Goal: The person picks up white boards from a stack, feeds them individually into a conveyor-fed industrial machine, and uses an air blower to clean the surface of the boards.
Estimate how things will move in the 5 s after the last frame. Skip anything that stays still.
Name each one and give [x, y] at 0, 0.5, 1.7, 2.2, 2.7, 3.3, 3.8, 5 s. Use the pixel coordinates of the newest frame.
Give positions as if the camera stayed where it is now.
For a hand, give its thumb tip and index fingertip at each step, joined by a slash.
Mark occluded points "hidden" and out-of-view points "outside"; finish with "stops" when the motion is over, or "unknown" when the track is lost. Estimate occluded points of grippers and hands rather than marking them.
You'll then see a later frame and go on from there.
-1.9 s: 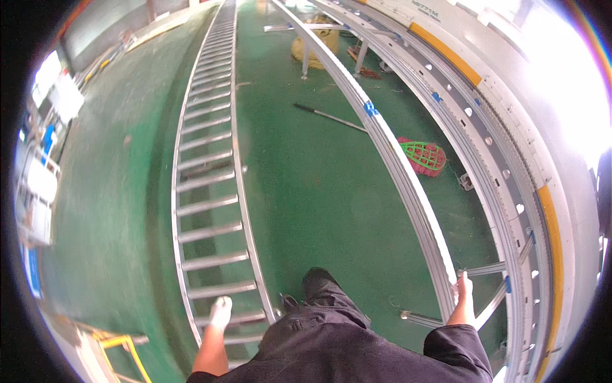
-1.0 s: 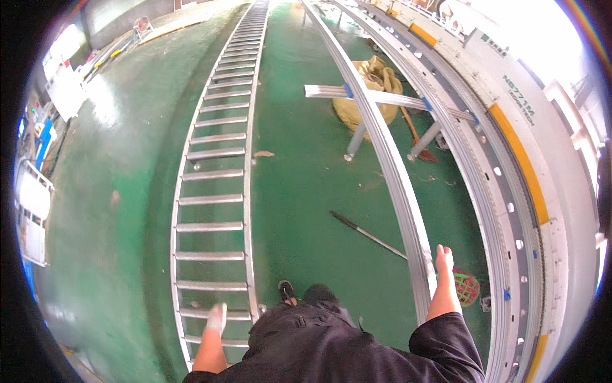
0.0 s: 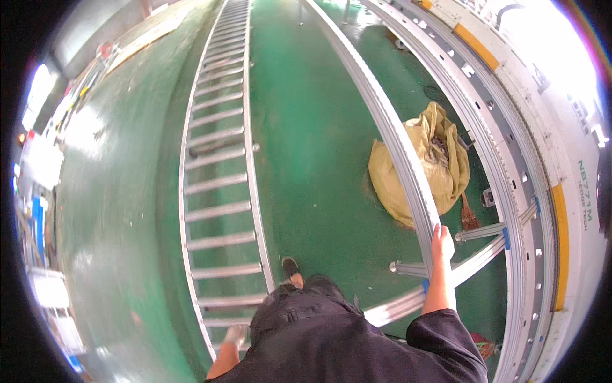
left hand: [249, 326]/[246, 327] [224, 130]/[223, 135] [239, 46]/[238, 49] [234, 7]/[234, 10] [238, 10]/[236, 11] outside outside outside
right hand: [440, 227]/[444, 232] [407, 127]/[410, 143] outside outside outside outside outside outside

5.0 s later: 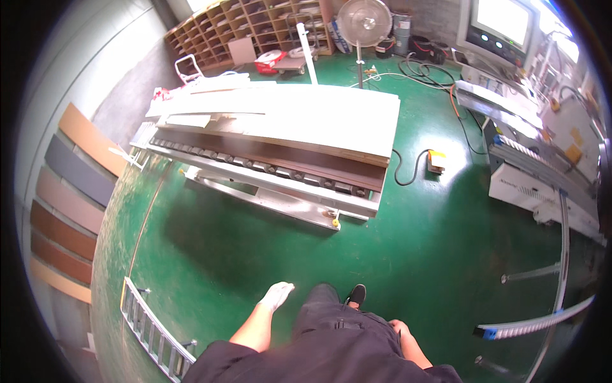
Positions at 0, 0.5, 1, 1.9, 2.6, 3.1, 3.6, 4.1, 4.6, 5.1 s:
long white board: [206, 103] [206, 103] [214, 119] [256, 123] [329, 143] [385, 178] [442, 238] [483, 254] [469, 279] [446, 315]
left hand: [287, 288]/[286, 289] [269, 139]/[271, 145] [259, 123]/[265, 125] [337, 153]/[341, 156] [340, 158]/[343, 158] [323, 165]/[330, 163] [372, 181]/[387, 180] [464, 199]/[472, 206] [489, 217]/[491, 227] [486, 202]/[487, 214]
right hand: [385, 324]/[385, 323] [440, 272]/[439, 274] [422, 239]/[421, 241] [348, 134]/[349, 139] [482, 180]/[475, 183] [548, 248]/[538, 253] [539, 339]/[532, 339] unknown

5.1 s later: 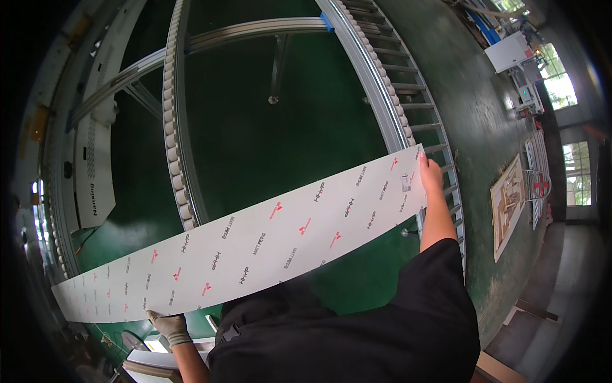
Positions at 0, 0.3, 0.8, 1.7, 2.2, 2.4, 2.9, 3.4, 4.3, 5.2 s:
long white board: [247, 256] [196, 272] [102, 305] [94, 250] [66, 249] [59, 253] [46, 264] [64, 250] [51, 253] [55, 255]
left hand: [149, 306]/[153, 291] [154, 310]/[159, 293] [129, 313]/[132, 300] [100, 281]/[110, 284] [64, 277]/[71, 275] [54, 272]/[56, 270] [51, 237]/[49, 237] [68, 298]/[70, 296] [61, 270]/[65, 263] [65, 264]/[69, 256]
right hand: [423, 155]/[426, 163] [372, 133]/[379, 124] [141, 263]/[134, 242] [166, 195]/[183, 188] [104, 205]/[99, 185] [87, 216]/[86, 198] [87, 215]/[91, 206] [87, 215]/[92, 207] [95, 199]/[99, 202] [105, 188]/[112, 188]

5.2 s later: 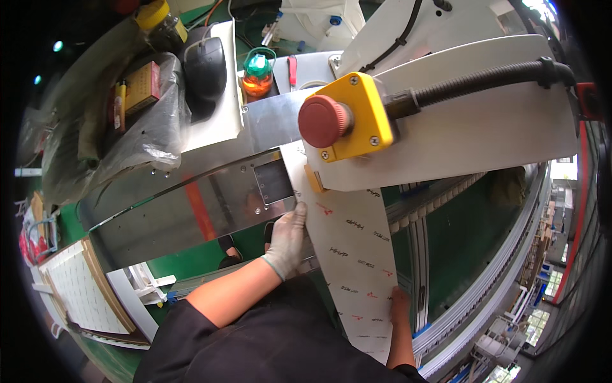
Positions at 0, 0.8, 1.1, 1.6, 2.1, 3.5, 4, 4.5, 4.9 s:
long white board: [359, 260] [498, 194] stops
narrow white board strip: [53, 296] [53, 296] [53, 296] [53, 296] [53, 296] [83, 300] [119, 329] outside [219, 351]
left hand: [302, 204]/[314, 210] [215, 269]/[216, 262] [178, 286]/[180, 281] [165, 326]/[168, 325] [122, 300]/[115, 302] [118, 296]/[117, 295] [111, 306]/[108, 297] [150, 328]/[141, 318] [191, 308]/[198, 303]
right hand: [395, 289]/[391, 294] [241, 266]/[237, 264] [199, 281]/[196, 276] [159, 273]/[160, 268] [112, 277]/[113, 274] [139, 285]/[147, 283] [185, 321]/[193, 314] [272, 368]/[279, 367] [323, 380]/[320, 381]

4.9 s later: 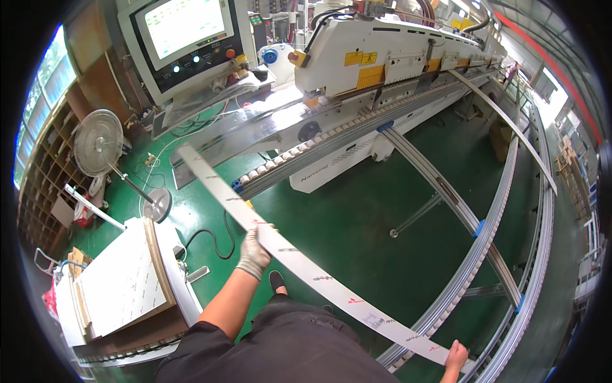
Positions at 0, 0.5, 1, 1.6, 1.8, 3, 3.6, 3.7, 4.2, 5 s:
narrow white board strip: [292, 259] [317, 210] [293, 161] [305, 151] [314, 150] [387, 120] hidden hidden hidden hidden
left hand: [254, 223]/[264, 222] [318, 222]/[322, 226] [270, 150]/[271, 158] [282, 137]/[288, 145] [290, 134]/[296, 142] [340, 132]/[341, 132] [223, 230]/[225, 233] [217, 272]/[223, 275] [206, 322]/[214, 319] [159, 309]/[168, 311]
right hand: [456, 341]/[453, 350] [456, 301]/[460, 299] [327, 216]/[339, 223] [341, 200]/[349, 207] [351, 198]/[359, 205] [360, 132]/[366, 123] [258, 188]/[251, 180] [236, 203]/[228, 195] [174, 241]/[173, 240] [155, 232]/[154, 225]

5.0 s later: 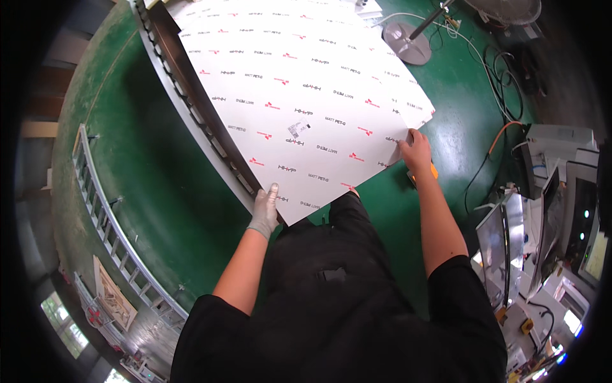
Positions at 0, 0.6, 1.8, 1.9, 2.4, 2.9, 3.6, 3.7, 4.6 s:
wide white board: [301, 101] [294, 105] [299, 92] [303, 93] [401, 109] [447, 131] [465, 134] [463, 140] [477, 131]
left hand: [275, 183]/[278, 184] [270, 181]/[277, 182] [230, 52]/[246, 59] [231, 50]/[247, 56] [334, 24]/[349, 40] [431, 66]/[429, 81] [484, 93]/[493, 88] [490, 113]/[501, 107] [487, 56]/[485, 60]
right hand: [402, 142]/[411, 131] [348, 187]/[349, 185] [343, 227]/[334, 222] [337, 232]/[328, 228] [299, 268]/[304, 257] [298, 241]/[305, 232] [304, 277]/[303, 266] [299, 277]/[298, 267] [309, 283]/[306, 272]

